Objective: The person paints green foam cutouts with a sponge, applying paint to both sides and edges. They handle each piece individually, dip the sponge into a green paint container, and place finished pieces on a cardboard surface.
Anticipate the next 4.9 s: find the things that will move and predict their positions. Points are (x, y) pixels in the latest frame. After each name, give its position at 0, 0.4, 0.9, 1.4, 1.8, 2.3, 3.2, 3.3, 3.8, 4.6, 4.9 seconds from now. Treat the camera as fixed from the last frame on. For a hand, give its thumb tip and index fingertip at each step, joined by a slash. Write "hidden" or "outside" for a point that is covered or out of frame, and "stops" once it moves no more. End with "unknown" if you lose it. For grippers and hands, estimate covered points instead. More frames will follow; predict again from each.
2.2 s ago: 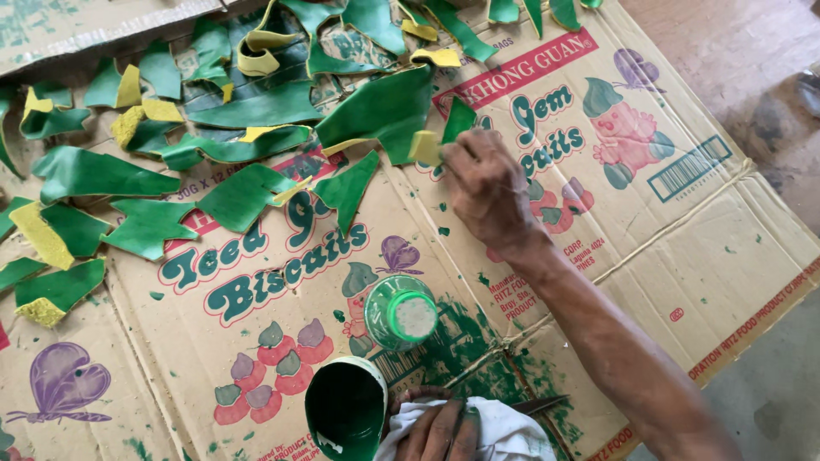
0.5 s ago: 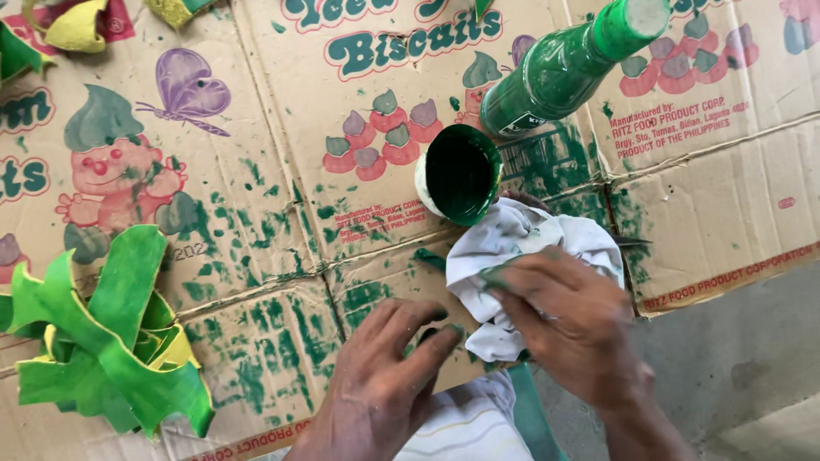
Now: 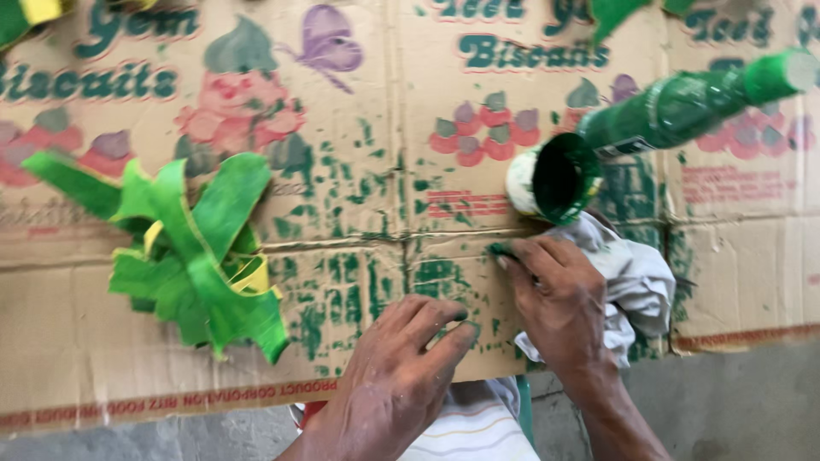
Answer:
small paint-soaked sponge: (501, 251) (462, 264) (421, 301) (474, 312) (470, 320) (566, 261) (553, 188) (569, 179) (461, 269) (445, 259) (446, 198)
slender forked green foam cutout: (182, 243) (182, 243) (200, 223) (406, 256) (407, 263) (415, 274) (425, 268) (428, 259) (426, 260) (424, 274) (429, 271)
left hand: (440, 365)/(469, 326) (256, 283)/(188, 248) (215, 290)/(188, 270) (401, 316)/(375, 261) (399, 339)/(392, 284) (417, 414)/(425, 293) (413, 338)/(428, 287) (401, 322)/(430, 265) (400, 322)/(420, 275) (412, 287)/(412, 228) (397, 328)/(415, 276)
right hand: (509, 262)/(513, 244) (463, 273)/(474, 258) (421, 329)/(418, 305) (479, 328)/(481, 304) (479, 338)/(477, 313) (569, 270)/(579, 256) (563, 191)/(560, 180) (590, 191)/(593, 169) (469, 283)/(473, 264) (454, 275)/(457, 255) (449, 206)/(456, 200)

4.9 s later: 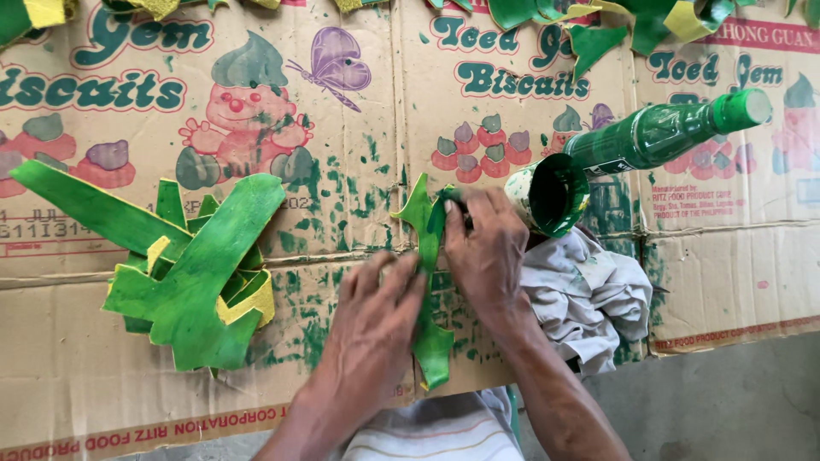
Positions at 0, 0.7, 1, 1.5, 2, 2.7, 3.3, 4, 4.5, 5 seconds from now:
small paint-soaked sponge: (448, 196) (410, 244) (395, 239) (399, 187) (407, 188) (415, 284) (438, 193) (409, 300) (422, 284) (432, 333)
slender forked green foam cutout: (428, 266) (422, 272) (417, 270) (419, 268) (416, 272) (420, 277) (429, 239) (427, 235) (426, 242) (443, 251)
left hand: (399, 321)/(418, 269) (412, 352)/(416, 305) (413, 350)/(415, 307) (411, 348)/(414, 306) (406, 353)/(411, 308) (402, 404)/(424, 365) (414, 338)/(427, 302) (419, 377)/(419, 337) (414, 372)/(417, 347) (419, 369)/(408, 354)
right hand: (451, 204)/(458, 199) (414, 248)/(417, 237) (398, 246)/(399, 233) (409, 191)/(415, 182) (409, 190)/(414, 179) (424, 292)/(421, 278) (446, 200)/(447, 186) (424, 302)/(412, 285) (427, 288)/(422, 275) (443, 336)/(439, 322)

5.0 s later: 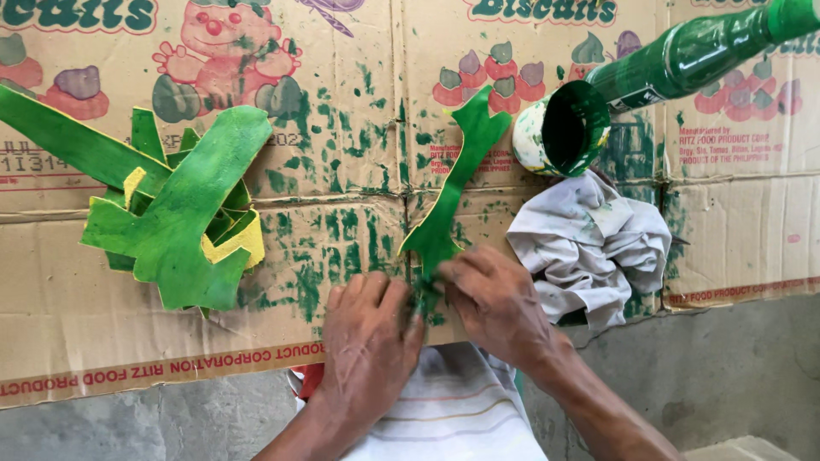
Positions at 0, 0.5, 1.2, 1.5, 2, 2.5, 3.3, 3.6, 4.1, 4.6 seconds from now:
small paint-soaked sponge: (434, 280) (433, 306) (432, 300) (430, 296) (448, 287) (475, 245) (450, 270) (452, 252) (437, 299) (474, 187)
slender forked green foam cutout: (451, 192) (460, 189) (463, 192) (461, 188) (474, 165) (479, 162) (463, 187) stops
left hand: (419, 315)/(408, 300) (401, 322)/(418, 269) (405, 305)/(416, 272) (410, 310)/(415, 272) (403, 285)/(416, 247) (419, 266)/(422, 257) (417, 303)/(410, 289) (415, 304)/(406, 296) (409, 302)/(406, 291) (410, 307)/(403, 298)
right hand: (446, 284)/(443, 269) (443, 324)/(439, 304) (442, 311)/(443, 295) (439, 304)/(445, 290) (457, 303)/(454, 285) (482, 256)/(487, 242) (459, 276)/(464, 265) (456, 261)/(462, 254) (442, 307)/(448, 293) (474, 200)/(481, 190)

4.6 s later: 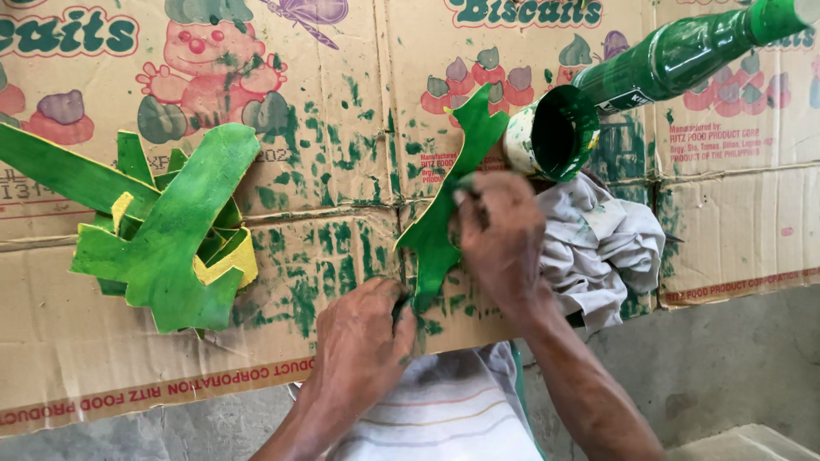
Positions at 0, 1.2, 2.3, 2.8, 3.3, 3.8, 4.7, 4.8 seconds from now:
small paint-soaked sponge: (461, 187) (461, 242) outside outside outside (742, 189) (622, 216) (601, 218)
slender forked green foam cutout: (450, 190) (412, 226) outside (698, 26) (724, 24) outside stops
left hand: (406, 311)/(399, 301) (398, 284)/(388, 225) (663, 18)/outside (720, 33)/outside (723, 11)/outside (619, 36)/outside (536, 275)/(580, 203) (508, 275)/(545, 198)
right hand: (462, 200)/(468, 189) (463, 256)/(474, 241) outside outside outside (745, 196)/(764, 192) (622, 224)/(642, 219) (600, 224)/(620, 219)

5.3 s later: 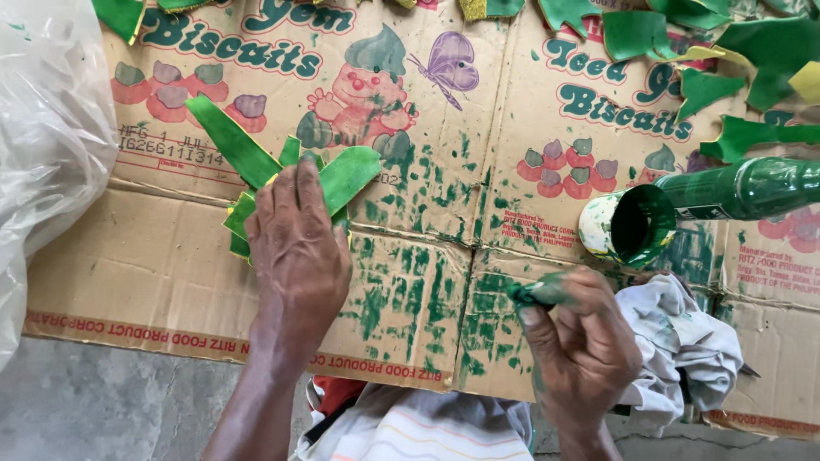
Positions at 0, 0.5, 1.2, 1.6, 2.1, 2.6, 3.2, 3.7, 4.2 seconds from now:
small paint-soaked sponge: (523, 296) (556, 298) (662, 230) (631, 214) (634, 221) (546, 278) (526, 205) (512, 232) (641, 239)
broad branched green foam cutout with yellow flap: (314, 199) (466, 243) (454, 268) (489, 284) stops
left hand: (342, 230)/(303, 155) (459, 280)/(435, 197) (416, 298)/(458, 237) (457, 338)/(491, 256) (438, 307)/(482, 263) (426, 313)/(465, 270) (430, 316)/(456, 286) (430, 313)/(454, 284) (434, 313)/(453, 278)
right hand: (528, 302)/(548, 287) (553, 302)/(573, 291) (673, 239)/(684, 231) (637, 223)/(637, 211) (646, 224)/(648, 214) (550, 288)/(561, 279) (529, 213)/(536, 204) (513, 241)/(519, 229) (630, 265)/(635, 250)

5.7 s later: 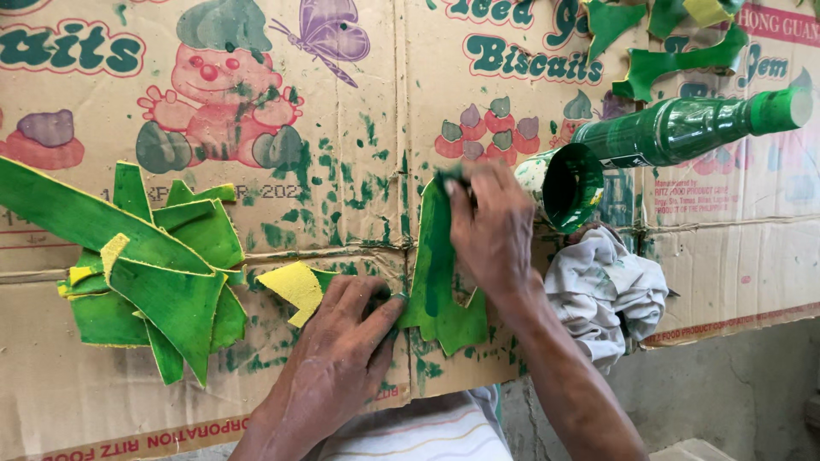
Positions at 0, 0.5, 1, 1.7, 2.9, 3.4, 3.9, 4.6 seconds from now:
small paint-soaked sponge: (448, 177) (444, 155) (440, 197) (417, 241) (443, 230) (580, 202) (601, 204) (408, 295)
left hand: (387, 340)/(397, 300) (385, 337)/(394, 300) (386, 337)/(396, 302) (383, 338)/(379, 286) (385, 337)/(374, 285) (392, 335)/(381, 283) (388, 334)/(382, 272) (382, 322)/(372, 252)
right hand: (453, 193)/(459, 183) (452, 163)/(456, 151) (440, 208)/(440, 195) (431, 248)/(424, 231) (458, 239)/(453, 227) (600, 215)/(609, 199) (620, 232)/(636, 214) (422, 310)/(420, 291)

